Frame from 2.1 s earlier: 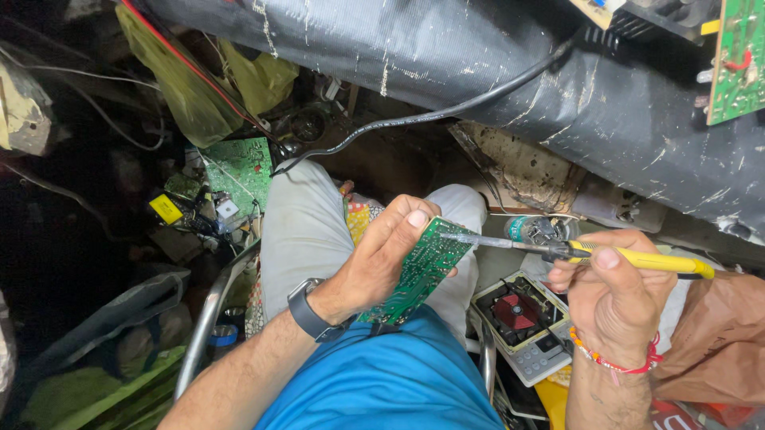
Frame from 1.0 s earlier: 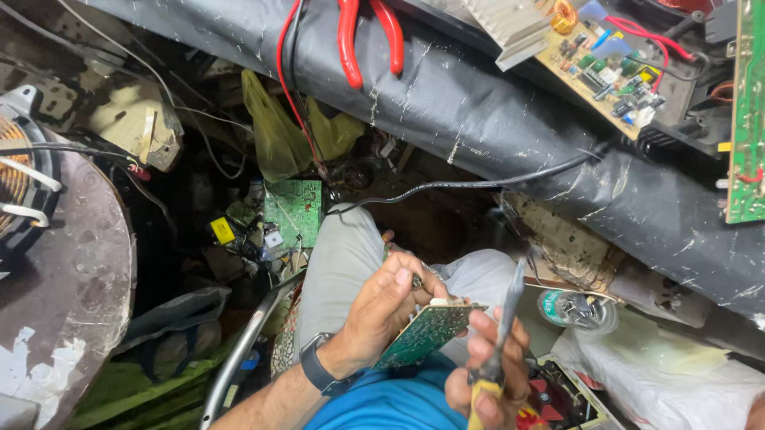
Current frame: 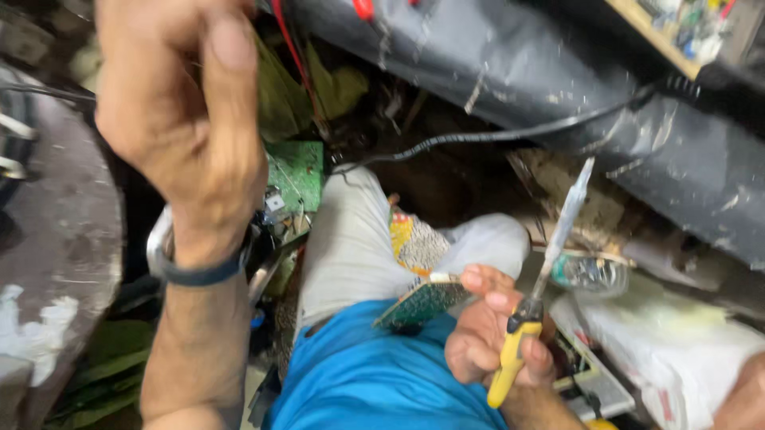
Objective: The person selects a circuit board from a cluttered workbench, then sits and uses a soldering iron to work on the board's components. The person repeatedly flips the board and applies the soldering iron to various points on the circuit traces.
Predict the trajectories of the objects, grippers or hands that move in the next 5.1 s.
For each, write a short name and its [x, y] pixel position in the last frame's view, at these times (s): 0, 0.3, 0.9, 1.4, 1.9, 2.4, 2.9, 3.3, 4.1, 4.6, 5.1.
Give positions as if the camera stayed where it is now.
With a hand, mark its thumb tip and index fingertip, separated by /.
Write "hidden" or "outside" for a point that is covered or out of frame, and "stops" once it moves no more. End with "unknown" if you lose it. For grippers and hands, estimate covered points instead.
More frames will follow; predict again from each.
green and tan circuit board: [423, 303] [421, 286] [453, 277] [450, 279] [447, 282] [445, 277] [440, 276] [437, 284] [437, 292] [445, 313] [438, 314]
yellow soldering iron: [528, 311] [544, 279] [604, 327] [599, 329] [591, 330] [593, 339] [588, 337] [595, 332] [603, 337] [599, 334] [593, 341]
right hand: [483, 346]/[537, 348] [494, 326]/[553, 325] [596, 360]/[567, 313] [559, 361]/[565, 314] [502, 348]/[563, 336] [478, 330]/[571, 353] [479, 331]/[566, 344] [482, 340]/[564, 325] [488, 334]/[591, 354] [476, 355]/[577, 331] [481, 375]/[559, 324]

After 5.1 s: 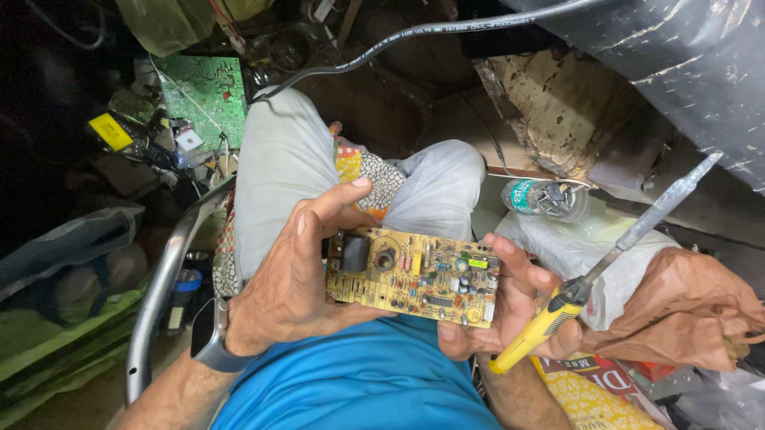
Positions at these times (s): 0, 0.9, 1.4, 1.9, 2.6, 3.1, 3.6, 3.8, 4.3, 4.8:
green and tan circuit board: [414, 276] [420, 273] [420, 275] [420, 293] [353, 241] [344, 231] [339, 235] [337, 236] [335, 240] [338, 242]
yellow soldering iron: [578, 289] [580, 284] [576, 284] [569, 295] [557, 249] [515, 280] [491, 276] [489, 278] [484, 263] [484, 255]
left hand: [393, 306]/[303, 213] [380, 299]/[351, 215] [380, 301]/[366, 219] [403, 341]/[414, 247] [325, 253]/[366, 223] [296, 209]/[366, 197] [294, 211]/[363, 204] [291, 213]/[363, 206] [292, 220]/[360, 211] [296, 226]/[362, 216]
right hand: [458, 333]/[544, 274] [449, 319]/[553, 288] [445, 316]/[549, 293] [483, 345]/[526, 276] [452, 300]/[569, 289] [553, 306]/[548, 282] [518, 292]/[518, 276] [517, 291]/[514, 276] [515, 266]/[501, 261] [515, 256]/[496, 251]

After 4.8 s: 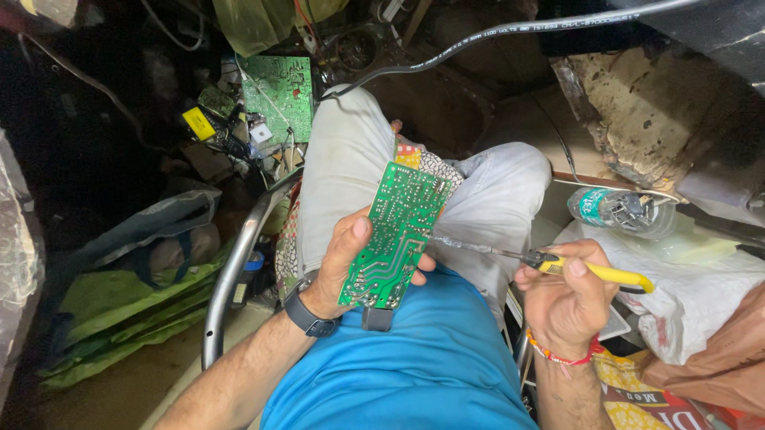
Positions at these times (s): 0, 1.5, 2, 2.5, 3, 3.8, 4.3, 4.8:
green and tan circuit board: [394, 238] [422, 277] [462, 302] [465, 307] [462, 307] [343, 279] [329, 271] [334, 271]
yellow soldering iron: [544, 262] [588, 290] [579, 262] [613, 285] [612, 287] [560, 318] [470, 354] [453, 347]
left hand: [357, 220]/[418, 214] [434, 334]/[405, 240] [478, 379]/[429, 271] [472, 364]/[428, 283] [470, 363]/[426, 290] [336, 245]/[366, 244] [321, 232]/[360, 243] [320, 230]/[362, 241]
right hand: [579, 265]/[558, 258] [618, 350]/[630, 302] [546, 316]/[610, 278] [541, 330]/[629, 295] [538, 336]/[634, 303] [514, 361]/[574, 314] [484, 369]/[500, 341] [459, 354]/[475, 336]

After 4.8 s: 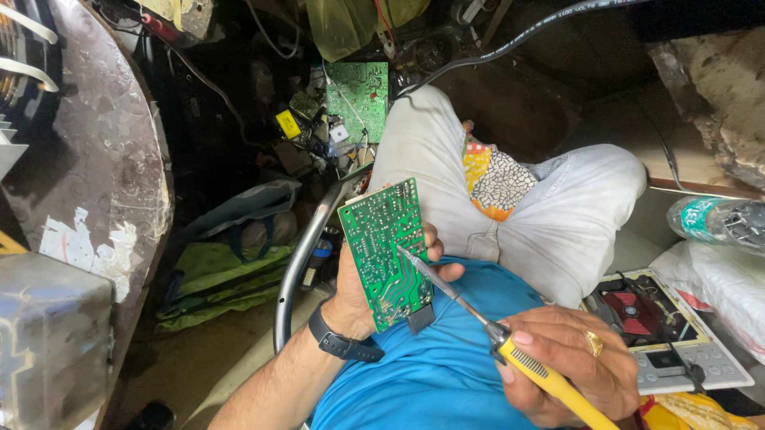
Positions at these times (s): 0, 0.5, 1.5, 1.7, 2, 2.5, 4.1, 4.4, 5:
green and tan circuit board: [388, 253] [386, 252] [406, 264] [404, 268] [409, 254] [469, 310] [525, 339] [604, 337] [539, 283]
yellow soldering iron: [502, 338] [487, 345] [507, 359] [515, 365] [632, 323] [674, 250] [745, 320] outside [752, 285]
left hand: [379, 214]/[418, 227] [381, 218]/[418, 228] [403, 245]/[425, 233] [401, 245]/[426, 236] [403, 220]/[423, 228] [419, 243]/[437, 258] unknown
right hand: [509, 347]/[527, 329] [486, 354]/[500, 352] [504, 379]/[525, 356] [514, 385]/[535, 358] [665, 342]/[598, 317] [710, 389]/[740, 319] outside/[691, 337] outside [639, 364]/outside

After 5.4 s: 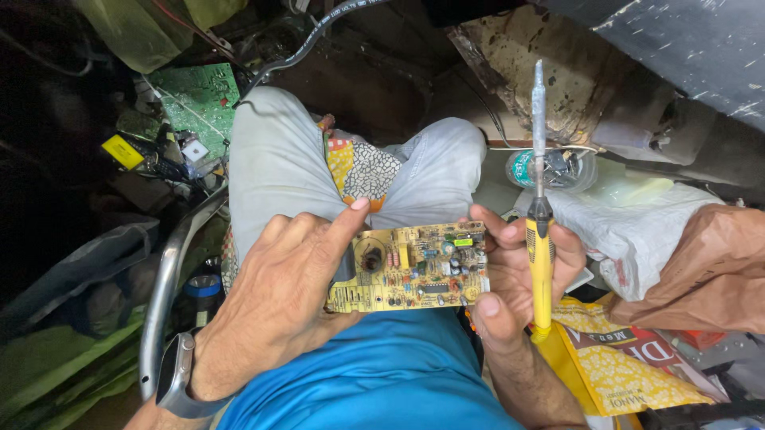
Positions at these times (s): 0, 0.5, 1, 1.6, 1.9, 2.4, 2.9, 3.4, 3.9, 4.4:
green and tan circuit board: [406, 269] [399, 263] [393, 261] [390, 261] [387, 261] [383, 259] [376, 250] [379, 264] [353, 285] [290, 248]
yellow soldering iron: [540, 213] [523, 208] [516, 204] [514, 205] [512, 204] [507, 204] [496, 194] [489, 197] [452, 203] [425, 223]
left hand: [357, 318]/[360, 198] [349, 318]/[350, 200] [349, 317]/[343, 203] [347, 311]/[341, 201] [346, 305]/[342, 200] [343, 302]/[342, 198] [341, 286]/[340, 209] [373, 319]/[343, 204] [360, 268]/[368, 233] [256, 209]/[282, 195]
right hand: [485, 295]/[557, 231] [475, 285]/[541, 221] [470, 280]/[534, 216] [470, 287]/[534, 216] [468, 288]/[534, 216] [461, 292]/[527, 217] [448, 265]/[516, 202] [428, 302]/[509, 207] [370, 334]/[467, 221] [419, 289]/[450, 229]

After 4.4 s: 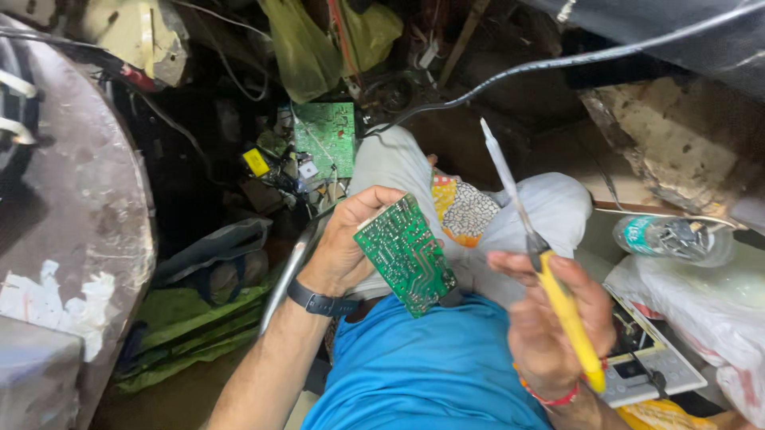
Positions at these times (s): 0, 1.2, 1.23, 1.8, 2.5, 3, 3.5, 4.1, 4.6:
yellow soldering iron: [539, 251] [516, 251] [516, 251] [522, 254] [516, 250] [523, 244] [529, 247] [533, 242] [537, 249]
left hand: [386, 216]/[406, 208] [386, 216]/[400, 202] [384, 213]/[400, 201] [328, 188]/[402, 195] [354, 185]/[410, 198] [359, 182]/[414, 203] [365, 182]/[419, 205] [369, 181]/[420, 201] [368, 185]/[415, 198]
right hand: [526, 311]/[564, 260] [546, 262]/[527, 242] [545, 261]/[527, 242] [555, 268]/[533, 248] [548, 261]/[528, 242] [555, 252]/[536, 236] [560, 256]/[541, 239] [560, 249]/[545, 234] [568, 262]/[550, 247]

